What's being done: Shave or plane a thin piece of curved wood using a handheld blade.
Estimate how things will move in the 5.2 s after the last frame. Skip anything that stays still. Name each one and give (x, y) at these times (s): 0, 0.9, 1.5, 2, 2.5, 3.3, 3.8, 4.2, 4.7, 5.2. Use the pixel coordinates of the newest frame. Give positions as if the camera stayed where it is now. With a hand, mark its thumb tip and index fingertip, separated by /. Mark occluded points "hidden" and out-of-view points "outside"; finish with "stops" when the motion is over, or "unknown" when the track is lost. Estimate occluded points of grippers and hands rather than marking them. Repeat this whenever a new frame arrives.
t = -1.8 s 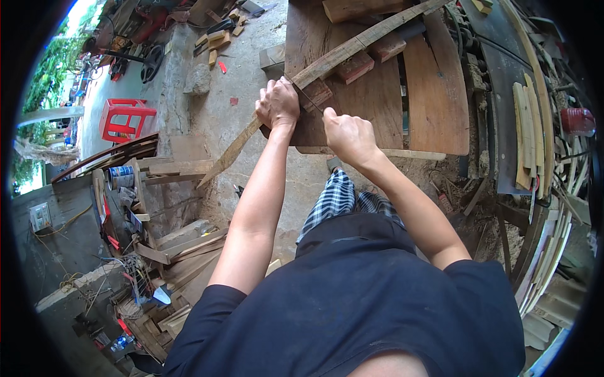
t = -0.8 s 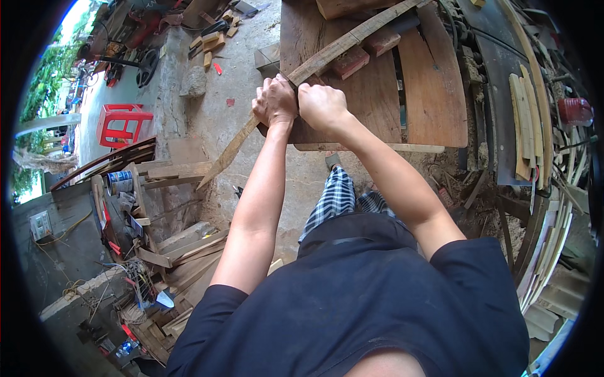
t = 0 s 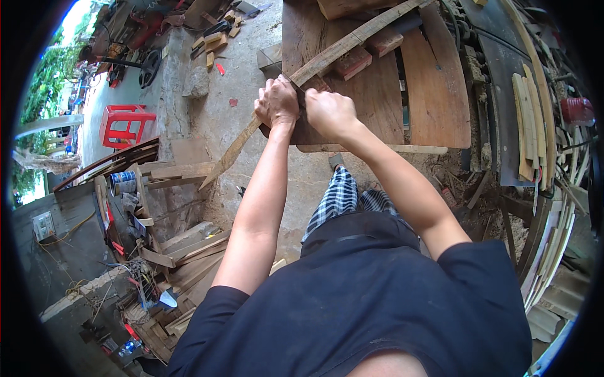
thin dark hand saw blade: (296, 87) (296, 84) (309, 105) (307, 100) (299, 88) (300, 91) (297, 83) (299, 89) (299, 83) (298, 90)
right hand: (319, 108)/(321, 108) (314, 102)/(316, 102) (332, 125)/(334, 123) (328, 118)/(331, 118) (320, 108)/(321, 107) (322, 109)/(324, 109) (316, 101)/(318, 101) (323, 109)/(325, 109) (318, 102)/(320, 102) (322, 109)/(324, 107)

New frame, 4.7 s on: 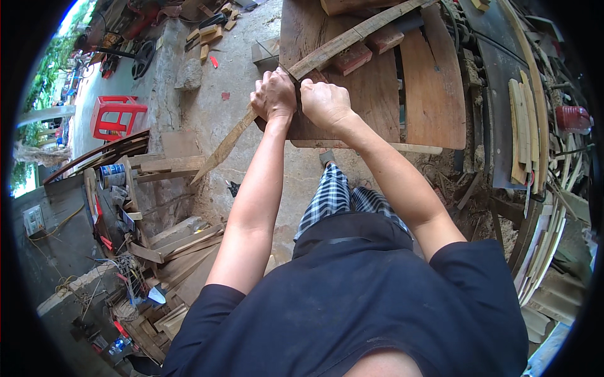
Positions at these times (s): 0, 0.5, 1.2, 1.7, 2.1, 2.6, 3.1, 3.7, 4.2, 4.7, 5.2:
right hand: (311, 98)/(314, 98) (316, 105)/(317, 103) (315, 103)/(316, 102) (309, 96)/(311, 95) (311, 98)/(313, 97) (307, 95)/(309, 95) (312, 102)/(314, 101) (320, 108)/(322, 107) (314, 101)/(315, 100) (309, 94)/(311, 93) (307, 96)/(309, 95)

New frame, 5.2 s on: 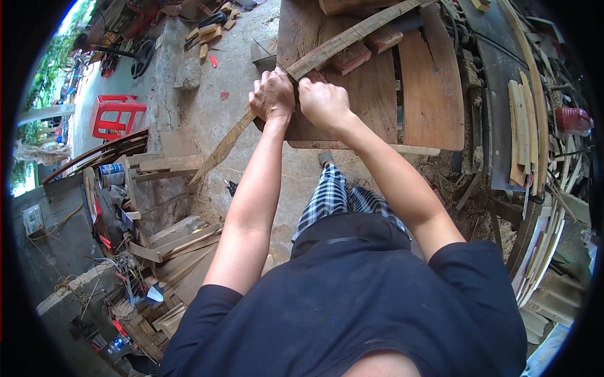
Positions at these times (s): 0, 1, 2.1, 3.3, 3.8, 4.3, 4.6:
thin dark hand saw blade: (291, 77) (300, 89) (296, 83) (294, 77) (298, 87) stops
right hand: (310, 95)/(311, 94) (321, 108)/(324, 107) (319, 104)/(320, 103) (314, 96)/(316, 95) (324, 110)/(325, 109) (322, 107)/(324, 106) (319, 104)/(322, 104)

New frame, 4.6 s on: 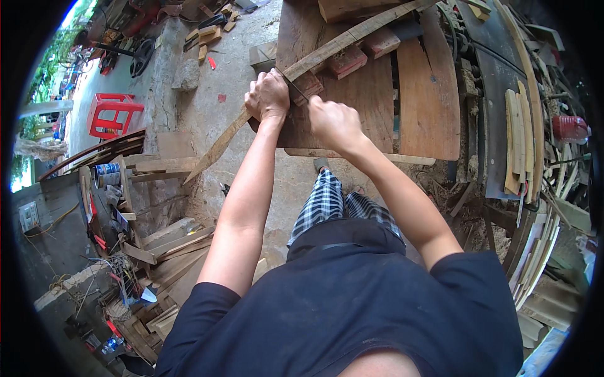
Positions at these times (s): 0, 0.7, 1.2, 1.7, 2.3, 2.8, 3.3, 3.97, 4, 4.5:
thin dark hand saw blade: (297, 90) (294, 81) (292, 84) (294, 80) (289, 73) (296, 88) (295, 80) (295, 82) (296, 87) (296, 81)
right hand: (320, 110)/(322, 111) (315, 102)/(317, 102) (316, 106)/(318, 106) (313, 99)/(315, 99) (307, 92)/(310, 93) (319, 109)/(320, 109) (314, 100)/(317, 100) (312, 98)/(314, 100) (316, 104)/(318, 105) (318, 104)/(320, 103)

